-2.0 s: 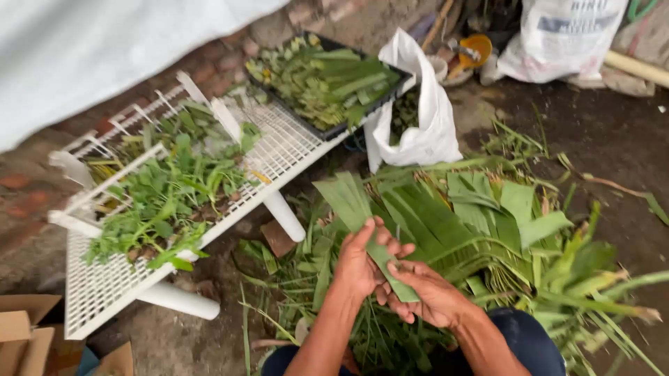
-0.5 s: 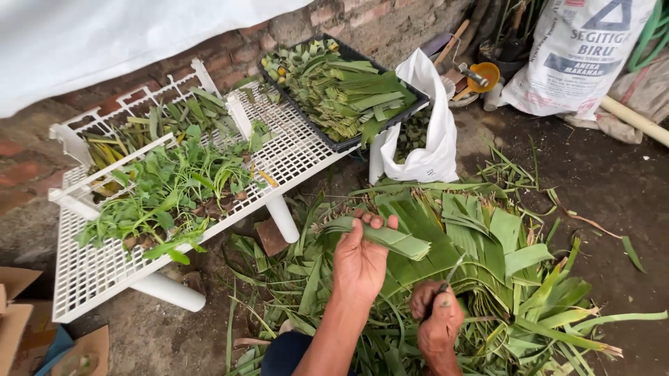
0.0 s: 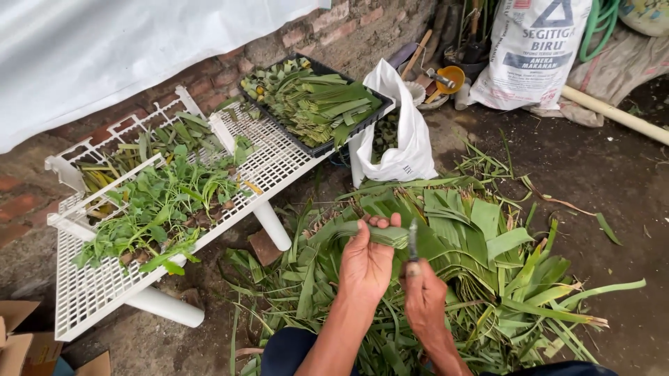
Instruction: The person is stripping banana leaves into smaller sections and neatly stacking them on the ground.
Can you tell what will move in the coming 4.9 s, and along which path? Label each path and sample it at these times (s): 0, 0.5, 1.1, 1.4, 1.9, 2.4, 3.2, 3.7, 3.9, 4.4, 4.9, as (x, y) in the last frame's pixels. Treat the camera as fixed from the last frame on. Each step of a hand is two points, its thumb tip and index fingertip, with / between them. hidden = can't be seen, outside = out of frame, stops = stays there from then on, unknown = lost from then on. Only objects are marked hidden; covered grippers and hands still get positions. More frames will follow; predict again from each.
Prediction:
small black-handled knife: (413, 251) (430, 235) (434, 187) (416, 202) (389, 304) (374, 289) (388, 263) (389, 278) (397, 281) (399, 284) (372, 292)
bundle of long banana leaf strips: (366, 231) (330, 227) (412, 223) (364, 236) (338, 257) (345, 255) (331, 245) (343, 263) stops
left hand: (359, 223)/(370, 220) (353, 227)/(356, 224) (398, 266)/(401, 265) (374, 245)/(381, 246) (320, 229)/(330, 232) (332, 231)/(346, 236) (319, 232)/(336, 235) (324, 235)/(337, 239) (328, 235)/(344, 242) stops
right hand: (410, 267)/(403, 281) (414, 246)/(400, 251) (404, 223)/(407, 217) (393, 210)/(388, 209) (387, 307)/(396, 304) (373, 291)/(388, 291) (362, 286)/(366, 272) (361, 300)/(368, 264) (363, 299)/(366, 278) (365, 302)/(371, 291) (369, 293)/(377, 288)

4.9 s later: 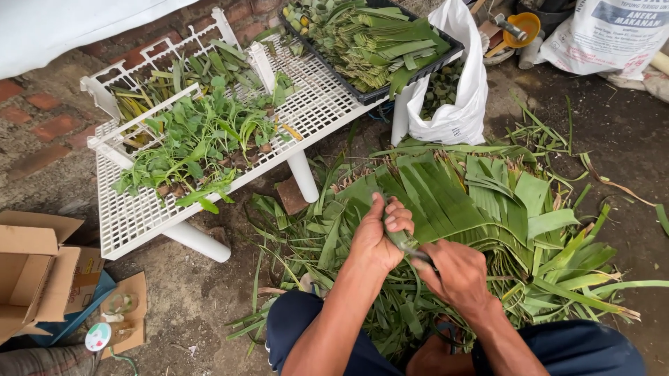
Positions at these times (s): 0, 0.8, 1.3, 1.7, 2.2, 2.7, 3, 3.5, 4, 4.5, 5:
small black-handled knife: (417, 254) (422, 261) (420, 249) (422, 263) (471, 225) (472, 236) (467, 242) (433, 297) (495, 312) (433, 291) (426, 244)
bundle of long banana leaf strips: (391, 223) (391, 223) (393, 229) (393, 228) (397, 219) (444, 238) (404, 236) (403, 246) (386, 233) (357, 195) (389, 219)
left hand: (374, 192)/(388, 200) (374, 191)/(388, 200) (377, 195)/(389, 204) (375, 195)/(389, 204) (404, 206)/(409, 220) (436, 271)/(421, 256) (408, 222)/(412, 236) (399, 219)/(405, 226) (392, 198)/(397, 215) (353, 174)/(357, 180) (381, 199)/(386, 206)
right hand: (414, 255)/(424, 251) (414, 266)/(426, 247) (417, 259)/(424, 246) (415, 266)/(426, 259) (461, 237)/(437, 241) (427, 236)/(448, 241) (449, 243)/(439, 253) (435, 303)/(441, 302) (490, 315)/(497, 307) (441, 306)/(435, 292) (430, 248)/(440, 241)

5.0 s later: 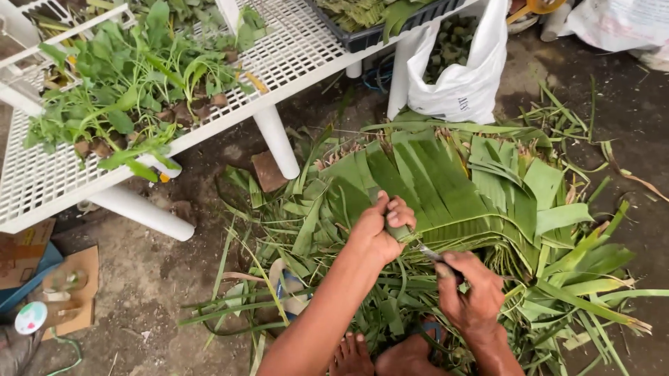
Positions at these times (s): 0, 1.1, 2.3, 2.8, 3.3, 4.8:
small black-handled knife: (436, 258) (431, 252) (455, 255) (425, 278) (499, 242) (537, 215)
bundle of long banana leaf strips: (390, 217) (379, 233) (431, 247) (408, 264) (479, 230) (527, 199)
left hand: (382, 192)/(388, 202) (373, 212)/(381, 221) (412, 272)/(403, 258) (411, 274)/(404, 261) (476, 239)/(474, 247) (511, 210)/(508, 216)
right hand: (440, 262)/(454, 258) (419, 269)/(419, 262) (439, 251)/(451, 251) (437, 278)/(421, 260) (515, 243)/(501, 218) (549, 220)/(546, 192)

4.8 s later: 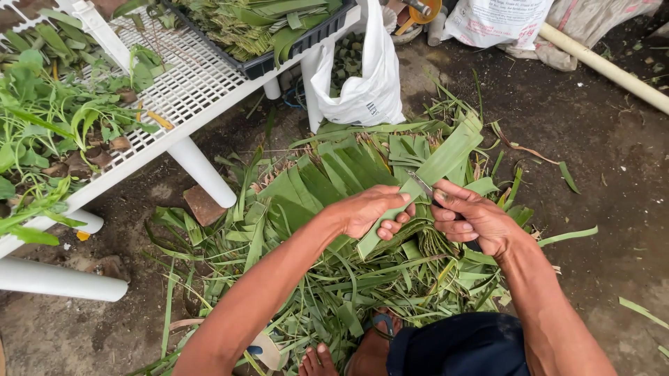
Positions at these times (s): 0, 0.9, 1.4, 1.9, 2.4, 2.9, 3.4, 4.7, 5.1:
left hand: (411, 197)/(414, 202) (410, 196)/(404, 193) (392, 166)/(415, 207) (395, 167)/(416, 207) (395, 164)/(419, 208) (405, 182)/(419, 207) (399, 176)/(417, 206) (407, 186)/(415, 196) (405, 186)/(415, 200)

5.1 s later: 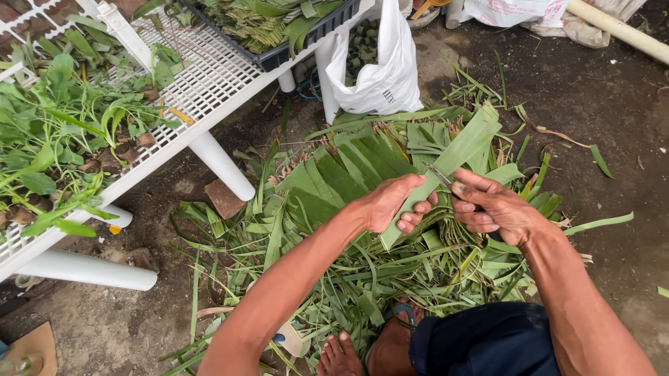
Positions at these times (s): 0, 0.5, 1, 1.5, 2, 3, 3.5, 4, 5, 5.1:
small black-handled knife: (447, 184) (448, 181) (448, 183) (447, 183) (447, 184) (448, 185) (433, 181) (427, 195) (409, 212) (402, 217)
bundle of long banana leaf strips: (439, 174) (441, 171) (441, 173) (440, 173) (439, 174) (439, 173) (400, 225) (393, 235) (352, 252) (343, 255)
left hand: (424, 177)/(434, 191) (426, 180)/(435, 196) (424, 178)/(437, 200) (424, 178)/(439, 199) (424, 178)/(431, 201) (426, 178)/(432, 199) (429, 184)/(432, 203) (427, 210)/(416, 200) (392, 236)/(389, 240) (384, 242)/(379, 248)
right hand: (461, 189)/(451, 162) (460, 190)/(452, 161) (460, 192)/(450, 163) (461, 192)/(451, 162) (462, 192)/(453, 174) (464, 192)/(454, 173) (453, 200)/(430, 172) (446, 211)/(433, 209) (428, 222)/(417, 224) (420, 226)/(409, 226)

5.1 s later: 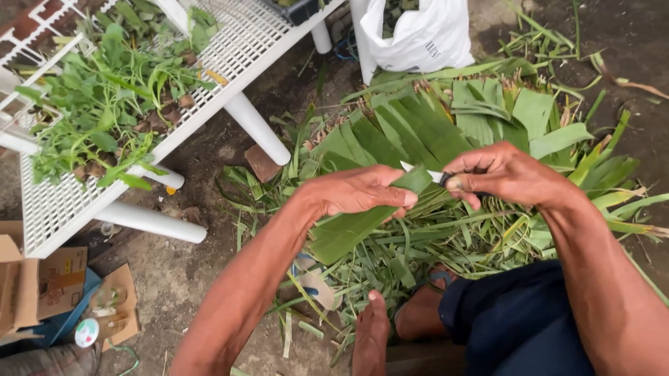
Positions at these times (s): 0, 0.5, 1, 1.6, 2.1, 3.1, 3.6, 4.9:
small black-handled knife: (437, 178) (483, 120) (399, 173) (394, 196) (476, 154) (421, 154) (444, 149) (422, 133)
bundle of long banana leaf strips: (370, 213) (358, 189) (386, 188) (404, 201) (491, 89) (414, 103) (435, 96) (353, 88)
short banana leaf strip: hidden hidden hidden hidden (361, 180) outside hidden hidden
left hand: (412, 202)/(408, 208) (348, 144)/(358, 152) (379, 148)/(386, 156) (381, 157)/(396, 165) (352, 143)/(379, 148) outside outside (354, 52)/(365, 74)
right hand: (456, 188)/(444, 188) (464, 139)/(465, 129) (404, 205)/(372, 153) (394, 222)/(375, 188) (503, 74)/(523, 106) (425, 92)/(439, 114) (444, 85)/(458, 108) (398, 144)/(395, 131)

